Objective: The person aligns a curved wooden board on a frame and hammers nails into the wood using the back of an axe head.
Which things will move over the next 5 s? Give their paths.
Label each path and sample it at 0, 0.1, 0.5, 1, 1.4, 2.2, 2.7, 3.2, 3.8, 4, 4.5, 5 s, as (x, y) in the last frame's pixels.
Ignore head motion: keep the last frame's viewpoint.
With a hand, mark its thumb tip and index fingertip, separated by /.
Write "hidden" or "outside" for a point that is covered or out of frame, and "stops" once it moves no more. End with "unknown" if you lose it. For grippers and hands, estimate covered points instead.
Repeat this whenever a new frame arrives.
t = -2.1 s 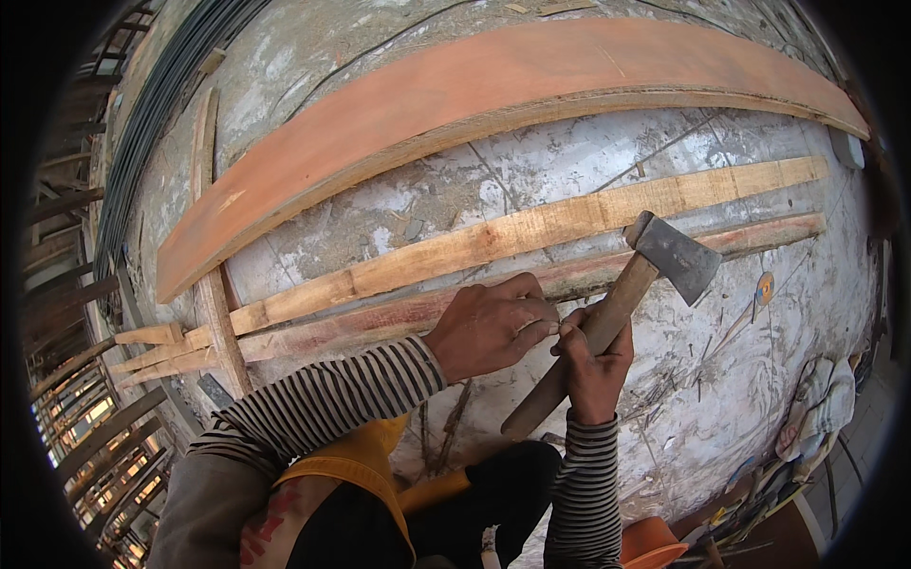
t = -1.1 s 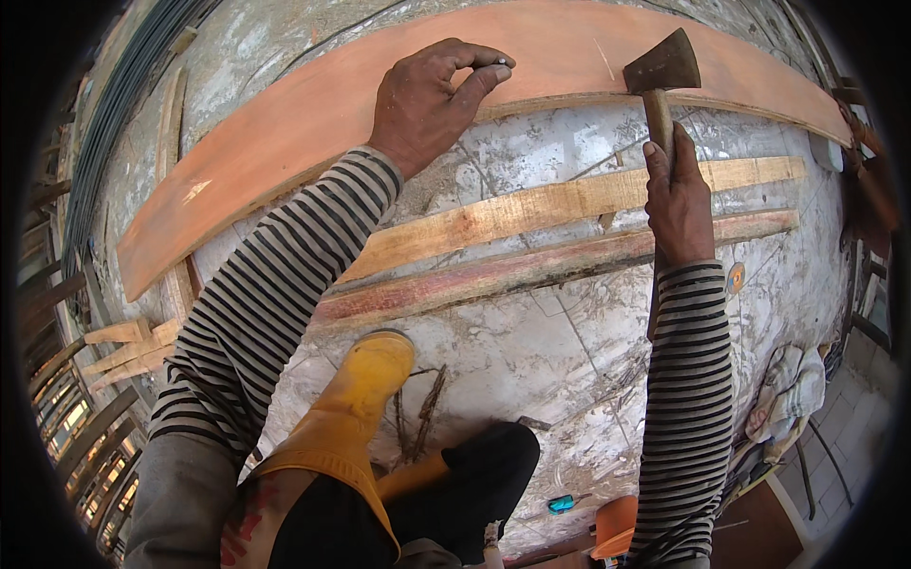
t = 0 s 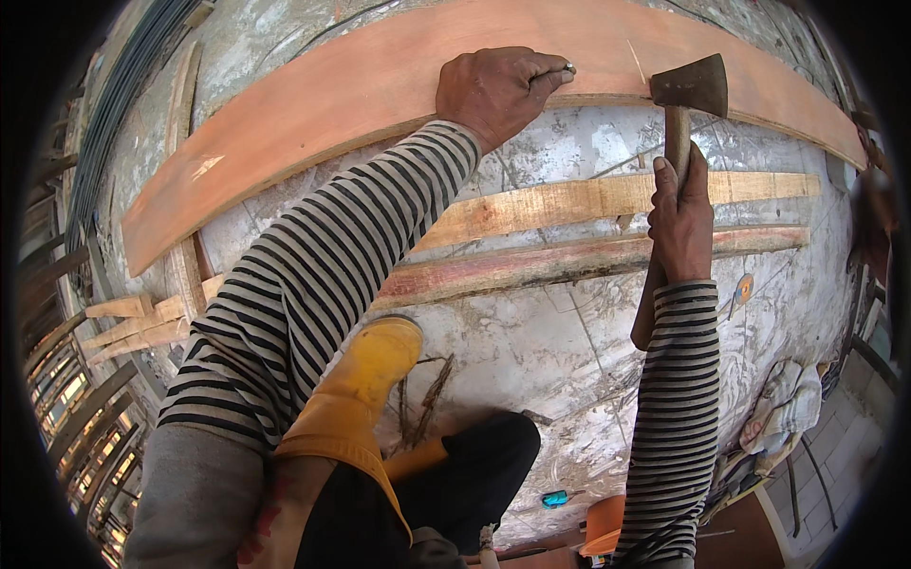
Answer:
axe with wooden handle: (678, 149) (676, 147) (659, 132) (630, 115) (674, 190) (636, 155) (625, 159) (647, 217) (633, 152) (673, 99) (604, 106) (620, 107)
long reddish plywood board: (576, 43) (576, 43) (576, 43) (576, 43) (595, 50) (600, 47) (595, 50) (588, 50) (574, 48) (576, 45) (614, 44) (633, 46)
left hand: (566, 81)/(553, 76) (566, 81)/(554, 74) (567, 85)/(550, 76) (564, 85)/(550, 73) (555, 108)/(552, 66) (530, 107)/(552, 66) (537, 107)/(554, 71) (543, 107)/(554, 66) (553, 111)/(538, 55) (546, 110)/(531, 56) (552, 117)/(532, 67) (555, 114)/(534, 64)
right hand: (663, 162)/(682, 149) (664, 162)/(681, 149) (649, 161)/(667, 130) (610, 155)/(633, 113) (665, 195)/(655, 192) (654, 141)/(638, 142) (651, 136)/(634, 138) (622, 242)/(652, 218) (625, 210)/(657, 165) (648, 172)/(693, 105) (606, 183)/(645, 110) (612, 179)/(648, 109)

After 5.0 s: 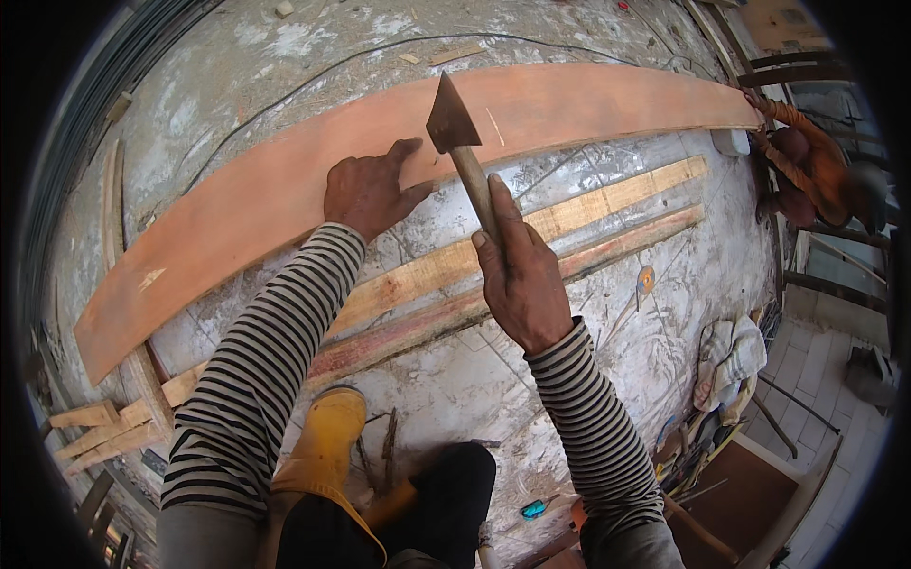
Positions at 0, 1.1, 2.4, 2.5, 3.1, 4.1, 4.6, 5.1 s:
axe with wooden handle: (474, 182) (466, 175) (456, 192) (469, 173) (472, 178) (654, 347) (651, 304) (651, 304)
long reddish plywood board: (487, 111) (419, 133) (471, 111) (421, 133) (413, 126) (476, 103) (453, 113) (497, 113)
left hand: (427, 189)/(405, 145) (419, 192)/(401, 152) (413, 194)/(403, 149) (413, 195)/(404, 149) (403, 192)/(398, 146) (368, 195)/(371, 147) (361, 204)/(363, 155) (354, 227)/(351, 167)
right hand: (477, 244)/(497, 177) (477, 235)/(502, 171) (475, 240)/(489, 184) (479, 240)/(500, 179) (470, 239)/(495, 176) (633, 375)/(647, 373) (660, 244)/(671, 239) (681, 130)/(639, 105)

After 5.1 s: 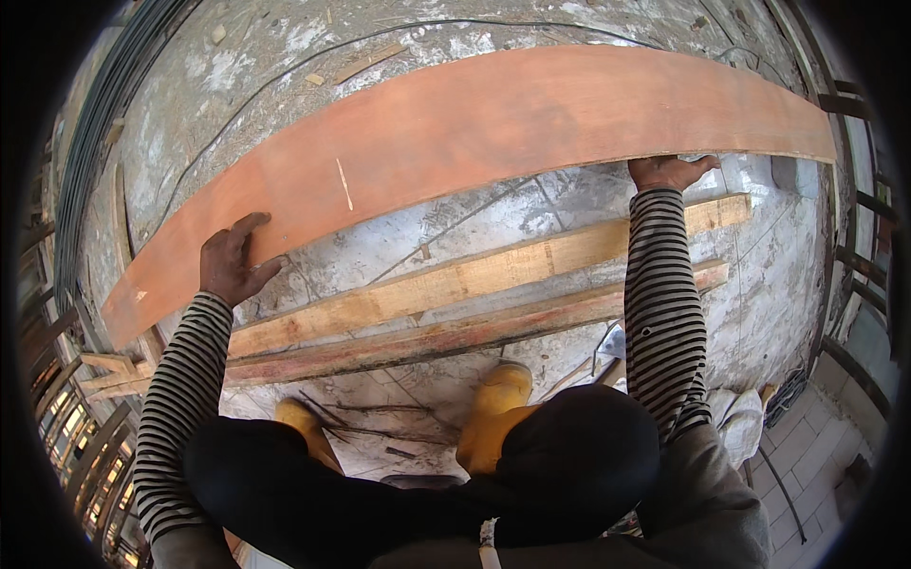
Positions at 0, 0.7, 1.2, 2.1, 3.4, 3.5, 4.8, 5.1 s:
long reddish plywood board: (413, 142) (536, 101) (571, 126) (530, 138) (568, 130) (582, 128) (589, 143) (429, 160)
left hand: (278, 263)/(267, 213) (412, 165)/(372, 94) (408, 244)/(396, 150) (433, 191)/(394, 124) (404, 114)/(356, 136) (403, 115)/(357, 140) (598, 104)/(538, 93) (499, 64)/(476, 88)
right hand: (728, 166)/(679, 116) (729, 157)/(684, 99) (717, 185)/(678, 126) (716, 172)/(688, 149) (745, 193)/(717, 135) (746, 194)/(714, 134) (741, 200)/(710, 149) (708, 266)/(699, 261)

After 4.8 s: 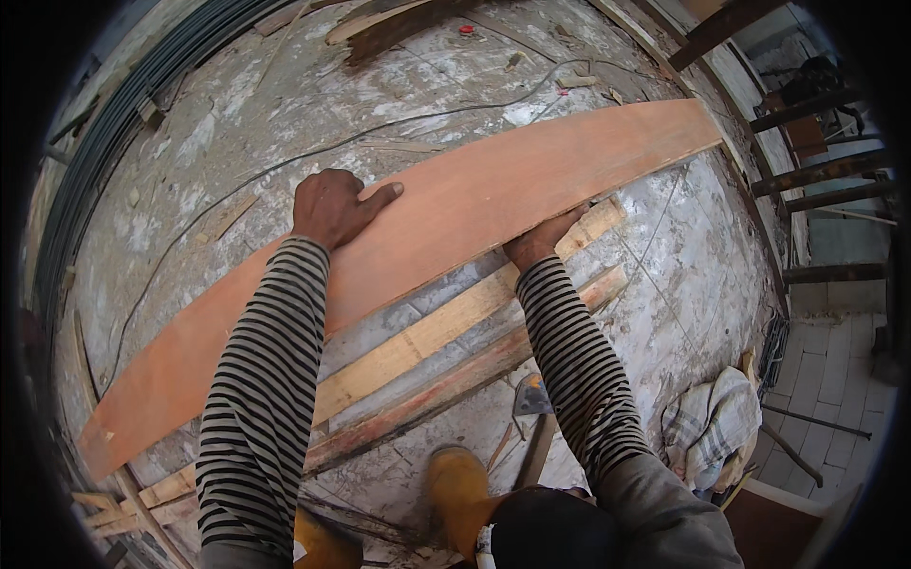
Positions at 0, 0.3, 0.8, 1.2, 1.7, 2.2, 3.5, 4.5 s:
axe with wooden handle: (541, 427) (541, 427) (541, 427) (541, 427) (541, 427) (541, 427) (520, 365) (452, 318)
long reddish plywood board: (413, 228) (270, 305) stops
steel nail: hidden hidden hidden hidden hidden (431, 410) (380, 263) (373, 268)
handful of steel nails: hidden hidden (441, 443) (435, 416) (416, 421) (410, 428) hidden hidden
left hand: (391, 191)/(345, 204) (277, 199)/(283, 223) (417, 411)/(437, 434) (407, 392)/(433, 396) (389, 391)/(414, 399) (425, 413)/(433, 400) (375, 274)/(370, 265) (376, 280)/(369, 274)
right hand: (585, 200)/(538, 172) (574, 281)/(571, 281) (544, 426)/(575, 402) (448, 433)/(437, 417) (439, 428)/(438, 417) (443, 403)/(436, 403) (502, 399)/(500, 381) (452, 348)/(458, 323)

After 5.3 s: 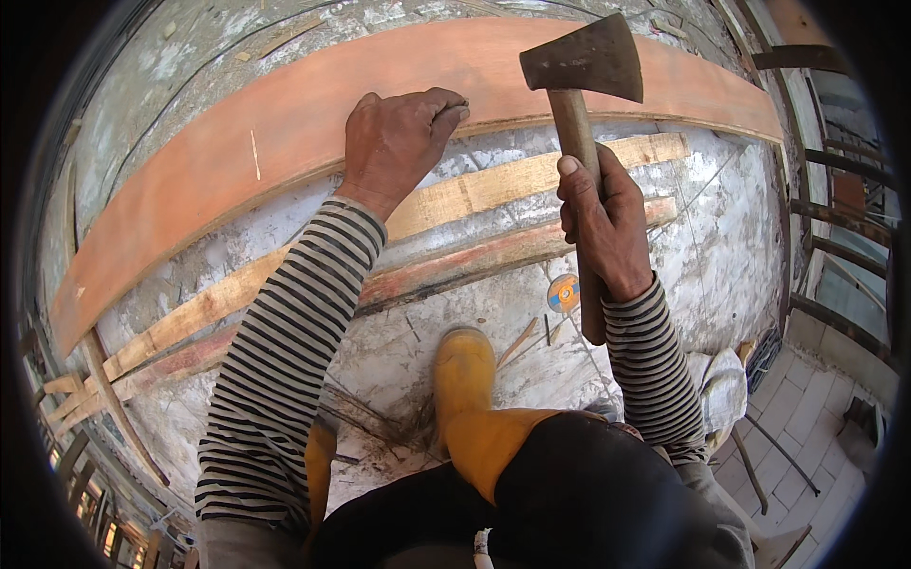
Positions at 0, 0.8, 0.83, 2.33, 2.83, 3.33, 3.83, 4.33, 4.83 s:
axe with wooden handle: (575, 139) (723, 43) (737, 45) hidden (300, 191) (412, 224) (500, 190) (512, 190) (501, 211)
long reddish plywood board: (320, 114) (320, 114) (320, 114) (320, 114) (429, 75) (430, 75) (436, 66) (443, 61) (441, 59)
left hand: (465, 127)/(452, 111) (349, 27)/(315, 60) (332, 12)/(299, 47) outside (549, 93)/(571, 121) (544, 70)/(564, 122) (539, 59)/(568, 115) (538, 63)/(575, 105) (540, 61)/(573, 105)
right hand: (563, 159)/(564, 154) (690, 55)/(679, 68) (706, 57)/(692, 69) unknown

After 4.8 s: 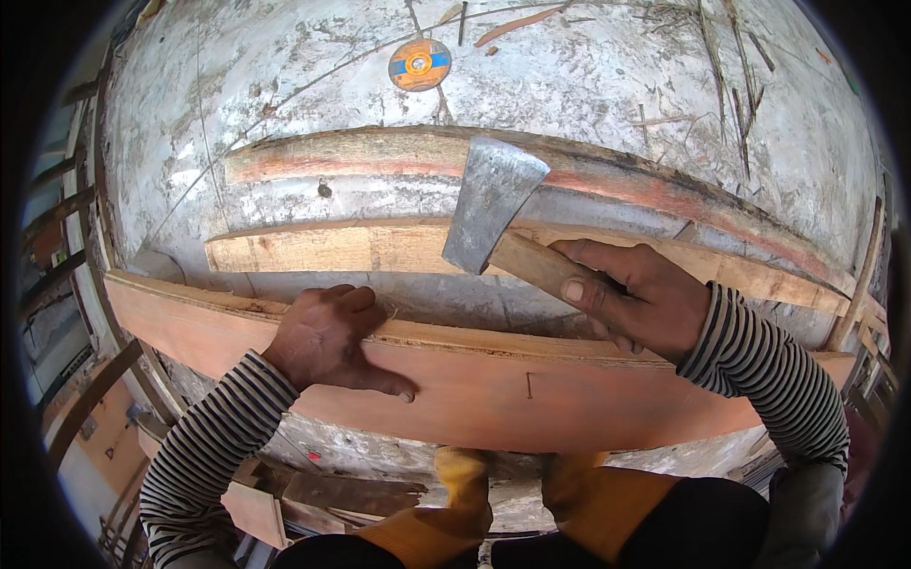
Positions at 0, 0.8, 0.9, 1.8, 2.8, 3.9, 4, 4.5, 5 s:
axe with wooden handle: (530, 262) (583, 270) (541, 255) (491, 315) (671, 414) (659, 384) (697, 444) (702, 433) (681, 422)
long reddish plywood board: (491, 391) (436, 379) (437, 383) (503, 398) (492, 385) (480, 389) stops
left hand: (408, 396)/(367, 329) (432, 361)/(382, 323) (423, 367)/(376, 329) (417, 376)/(373, 330) (425, 365)/(374, 332) (427, 362)/(382, 330) stops
right hand: (568, 297)/(550, 272) (613, 320)/(596, 260) (585, 299)/(566, 253) (535, 333)/(515, 291) (684, 424)/(689, 384) (668, 401)/(669, 354) (666, 400)/(667, 355) (664, 399)/(670, 353) (666, 409)/(669, 367)

